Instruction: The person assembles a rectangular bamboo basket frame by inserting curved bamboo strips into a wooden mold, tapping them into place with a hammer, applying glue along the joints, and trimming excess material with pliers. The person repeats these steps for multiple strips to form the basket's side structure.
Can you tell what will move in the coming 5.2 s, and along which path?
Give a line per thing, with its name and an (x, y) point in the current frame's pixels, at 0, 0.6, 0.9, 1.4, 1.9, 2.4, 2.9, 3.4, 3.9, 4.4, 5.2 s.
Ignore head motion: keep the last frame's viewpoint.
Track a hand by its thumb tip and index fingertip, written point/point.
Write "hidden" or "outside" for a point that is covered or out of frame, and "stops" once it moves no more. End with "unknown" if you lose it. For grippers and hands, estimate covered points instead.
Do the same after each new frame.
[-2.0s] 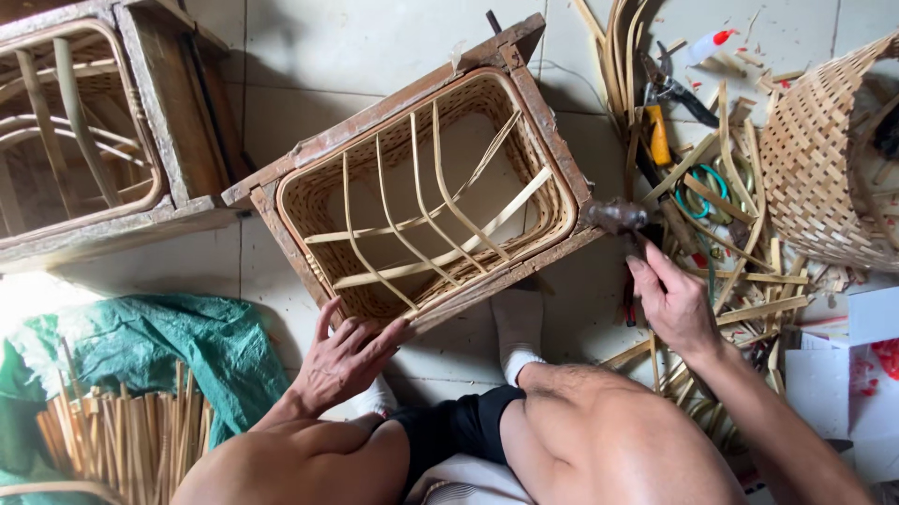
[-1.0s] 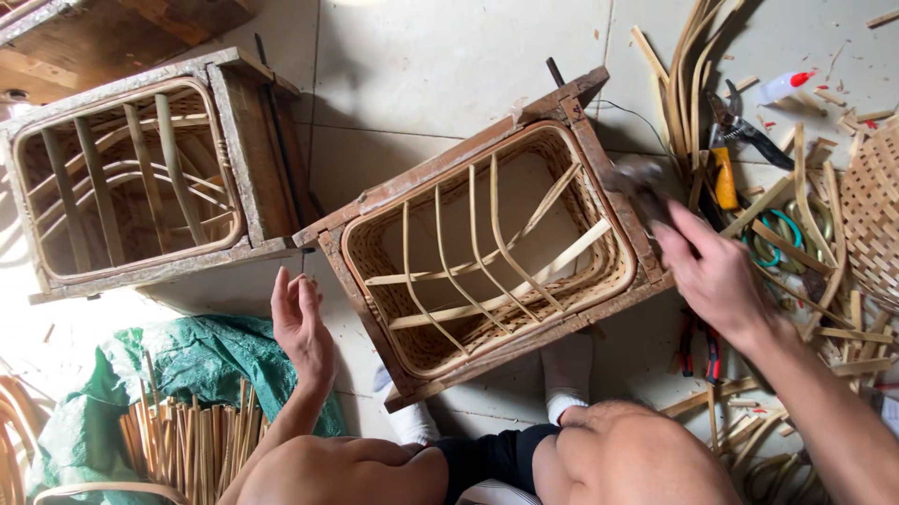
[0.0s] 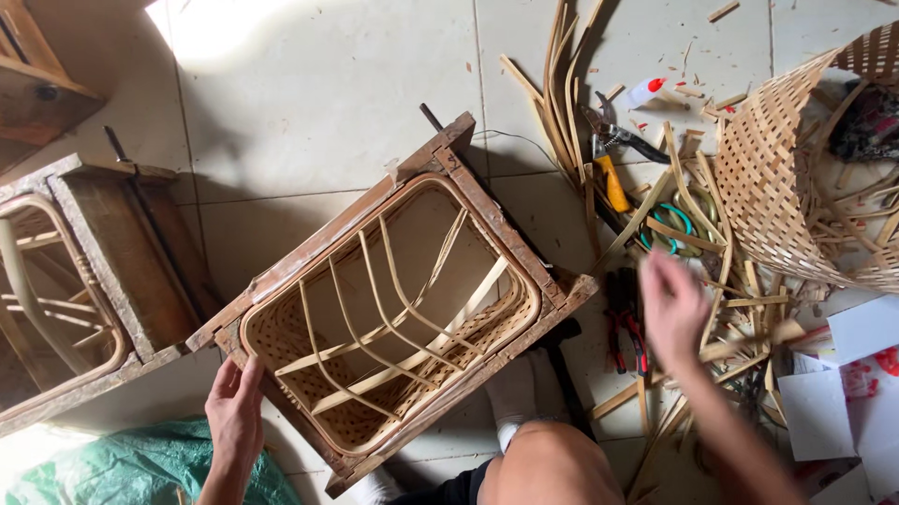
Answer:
wooden mold with woven bamboo basket: (391, 314) (400, 305) (407, 288) (394, 295) (395, 294) (393, 297) (391, 301) (387, 300) (388, 300) (386, 298) (392, 293)
glue bottle with red cap: (641, 94) (656, 59) (421, 216) (276, 292) (258, 294) (289, 276) (298, 266) (324, 237) (363, 203) (394, 178) (460, 146)
left hand: (252, 365)/(249, 347) (261, 365)/(259, 348) (273, 341)/(269, 320) (266, 342)/(255, 321) stops
right hand: (647, 265)/(651, 256) (649, 57)/(662, 55) (461, 229)/(452, 197) (329, 284)/(303, 255) (319, 275)/(288, 256) (353, 261)/(325, 237) (358, 251)/(330, 232) (377, 226)/(353, 205) (409, 192)/(387, 171) (437, 171)/(423, 151) (488, 143)/(485, 127)

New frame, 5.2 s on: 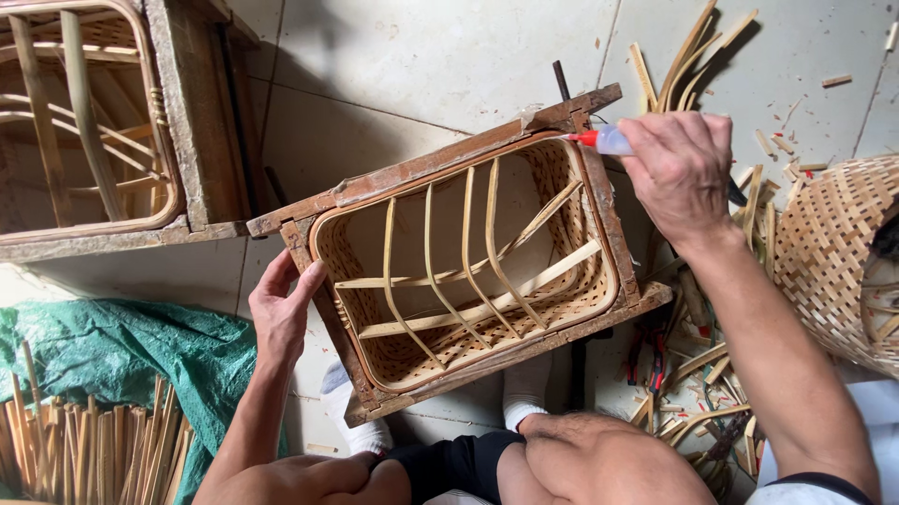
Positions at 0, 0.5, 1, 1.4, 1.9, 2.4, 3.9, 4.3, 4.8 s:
wooden mold with woven bamboo basket: (464, 261) (462, 257) (460, 259) (458, 256) (456, 253) (458, 251) (468, 191) (460, 191) (468, 190)
glue bottle with red cap: (611, 140) (613, 221) (609, 213) (619, 244) (627, 269) (628, 270) (631, 303) (637, 305) (596, 309)
left hand: (318, 270)/(300, 242) (317, 269)/(300, 243) (316, 271)/(297, 245) (316, 267)/(301, 241) (312, 263)/(300, 241) (357, 291)/(286, 246) (347, 277)/(317, 227) (341, 304)/(325, 264) (341, 303)/(327, 266)
right hand: (615, 146)/(624, 129) (620, 223)/(611, 228) (616, 213)/(612, 220) (625, 245)/(618, 253) (630, 269)/(625, 271) (629, 269)/(629, 278) (636, 318)/(642, 287) (639, 318)/(648, 290) (603, 324)/(604, 296)

